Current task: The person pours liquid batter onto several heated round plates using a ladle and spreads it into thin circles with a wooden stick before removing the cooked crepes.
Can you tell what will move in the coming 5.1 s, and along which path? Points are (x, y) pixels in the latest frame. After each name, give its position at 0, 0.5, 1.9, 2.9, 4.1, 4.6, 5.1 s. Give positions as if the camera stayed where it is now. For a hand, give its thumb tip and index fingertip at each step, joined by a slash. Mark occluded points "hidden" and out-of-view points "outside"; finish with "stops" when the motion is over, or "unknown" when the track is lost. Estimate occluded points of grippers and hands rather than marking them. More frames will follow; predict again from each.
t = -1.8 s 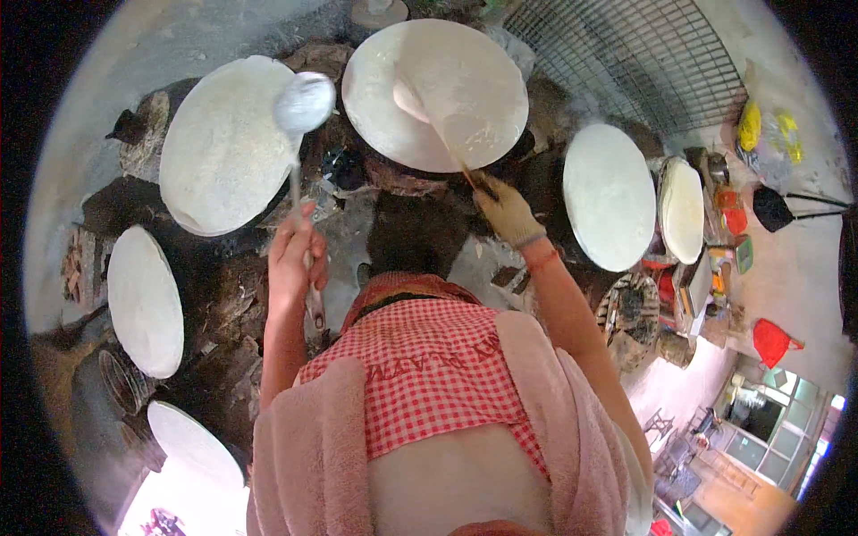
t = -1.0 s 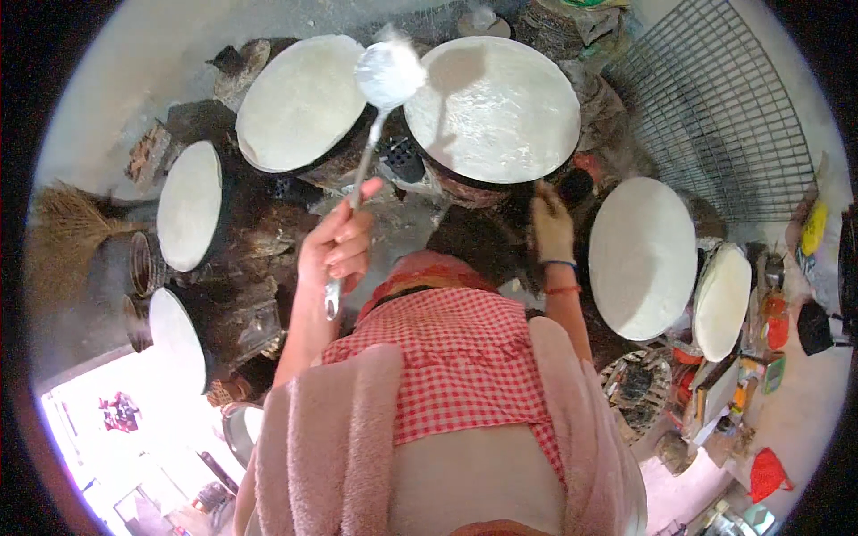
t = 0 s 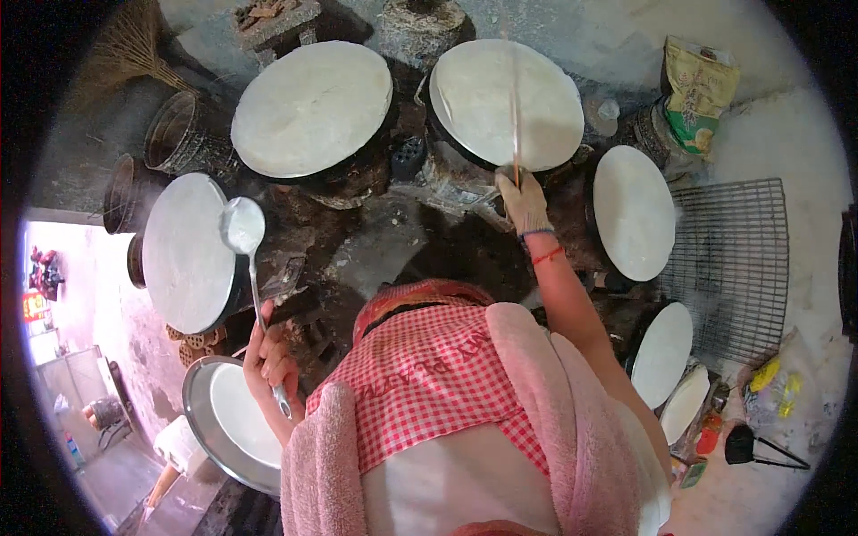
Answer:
metal ladle: (253, 279) (269, 270) (550, 447) (671, 459) (273, 440) (254, 466) outside
flat wooden spreading stick: (516, 121) (400, 57) hidden (666, 438) (260, 432) (264, 441) (191, 530)
thin round crepe: (505, 105) (510, 102) (756, 429) (694, 413) stops
left hand: (258, 328)/(272, 302) (279, 331)/(290, 300) (481, 501)/(528, 472) (636, 524)/(659, 482) (288, 451)/(296, 449) (266, 468)/(270, 466) outside
right hand: (499, 176)/(502, 180) (452, 104)/(457, 98) (793, 468)/(793, 465) (673, 459)/(685, 461) (290, 445)/(287, 431) (292, 436)/(280, 429) (232, 521)/(209, 512)

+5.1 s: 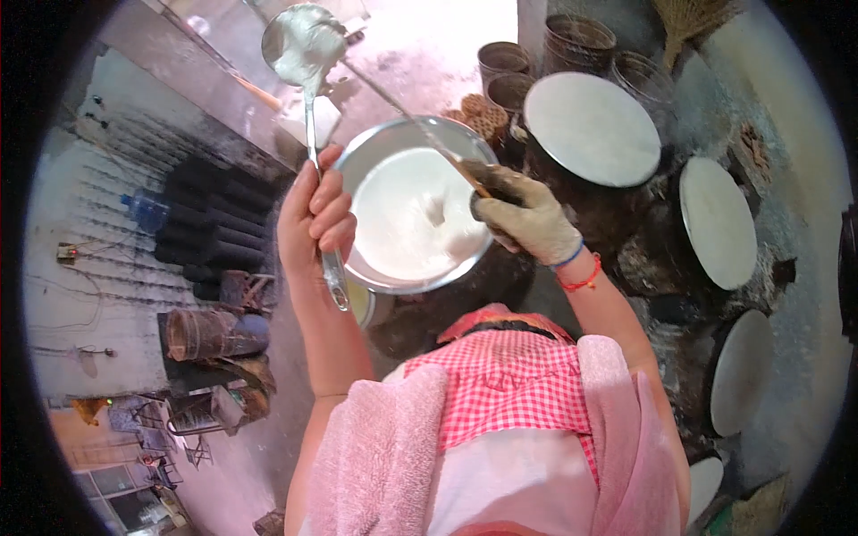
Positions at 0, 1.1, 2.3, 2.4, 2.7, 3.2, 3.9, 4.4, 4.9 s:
metal ladle: (311, 127) (772, 384) (761, 283) (760, 278) (765, 229) (764, 241) (764, 236) (768, 255) (753, 232)
flat wooden spreading stick: (422, 130) (722, 436) (756, 390) (759, 386) (748, 389) (760, 365) (769, 361) (759, 354) (760, 349)
left hand: (302, 166)/(333, 148) (771, 372)/(764, 391) (751, 276)/(745, 280) (751, 278)/(747, 282) (753, 242)/(750, 244) (751, 259)/(750, 260) (750, 263)/(751, 261) (757, 275)/(756, 274) (742, 259)/(742, 256)
right hand: (481, 208)/(466, 171) (677, 449)/(682, 445) (730, 398)/(727, 404) (736, 399)/(732, 405) (734, 392)/(731, 398) (739, 385)/(733, 386) (745, 384)/(741, 382) (735, 388)/(731, 386) (748, 392)/(749, 387)

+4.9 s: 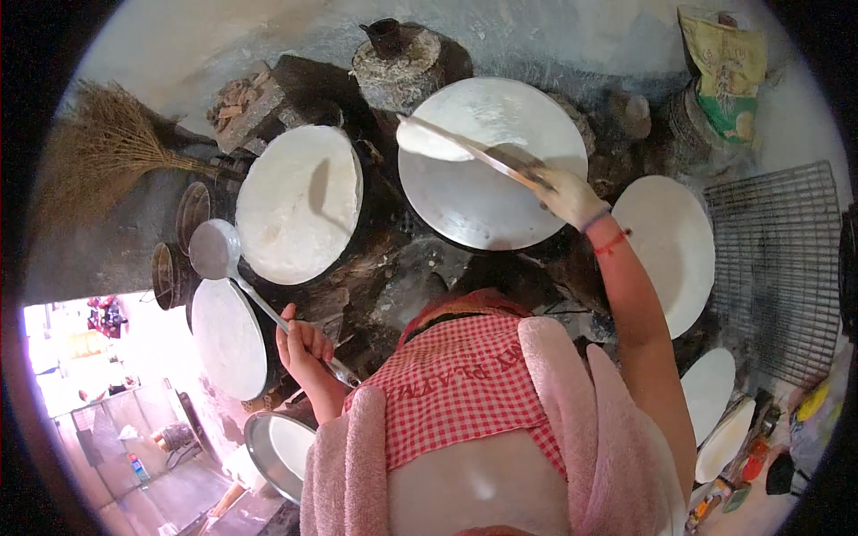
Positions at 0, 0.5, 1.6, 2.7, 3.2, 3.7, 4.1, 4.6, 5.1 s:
metal ladle: (257, 299) (294, 240) (435, 255) (235, 311) (271, 334) (304, 338) (283, 318) (408, 257) (478, 273)
flat wooden spreading stick: (472, 151) (515, 157) (543, 258) (528, 235) (557, 179) (532, 205) (517, 208) (499, 213) (492, 221)
left hand: (291, 320)/(292, 305) (315, 278)/(320, 262) (404, 306)/(406, 276) (251, 340)/(255, 320) (289, 355)/(296, 334) (342, 363)/(338, 346) (317, 355)/(314, 339) (409, 282)/(422, 270) (478, 274)/(497, 273)
right hand: (535, 184)/(530, 171) (565, 187)/(564, 174) (520, 330)/(533, 316) (514, 286)/(523, 290) (568, 242)/(571, 244) (553, 244)/(555, 229) (538, 253)/(551, 238) (531, 280)/(533, 263) (525, 280)/(517, 269)

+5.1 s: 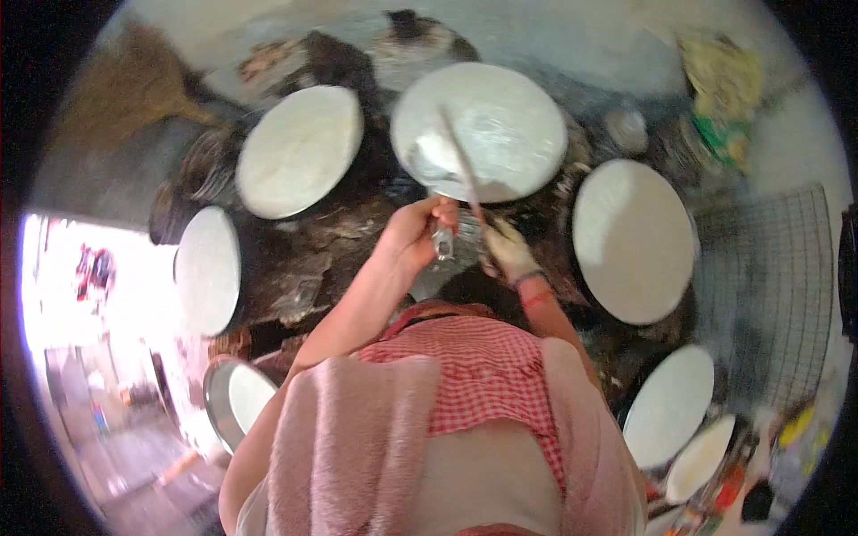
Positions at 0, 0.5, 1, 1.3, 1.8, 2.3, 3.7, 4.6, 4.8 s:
metal ladle: (438, 192) (321, 209) (201, 326) (212, 358) (218, 370) (224, 328) outside (198, 196) (226, 135)
flat wooden spreading stick: (464, 167) (445, 180) (386, 154) (241, 184) (243, 123) (584, 46) outside (348, 202) (280, 137)
thin round crepe: (299, 151) (299, 151) (299, 151) (293, 155) (291, 146) (456, 94) (708, 480) (685, 495) (685, 495)
left hand: (439, 192)/(457, 194) (305, 244)/(331, 226) (200, 351)/(208, 332) (214, 386)/(219, 366) (224, 399)/(225, 375) (226, 358)/(235, 342) outside (201, 233)/(219, 213) (220, 157)/(239, 151)
right hand: (490, 225)/(484, 219) (479, 225)/(483, 211) (390, 232)/(400, 233) (281, 218)/(285, 195) (273, 147)/(273, 134) (546, 99)/(533, 83) (676, 511)/(671, 512) (384, 318)/(394, 285) (303, 226)/(316, 203)

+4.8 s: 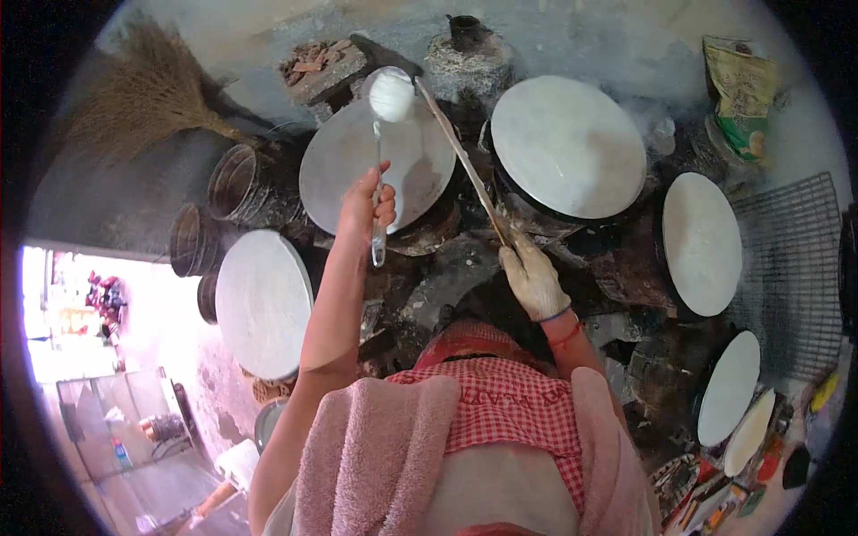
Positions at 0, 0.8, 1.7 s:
metal ladle: (378, 147) (241, 261) (273, 372)
flat wooden spreading stick: (464, 161) (399, 119) (436, 122)
left hand: (374, 171)/(390, 167) (266, 285)/(269, 275) (301, 365)/(293, 358)
right hand: (503, 249)/(503, 228) (427, 155)/(435, 145) (450, 147)/(451, 147)

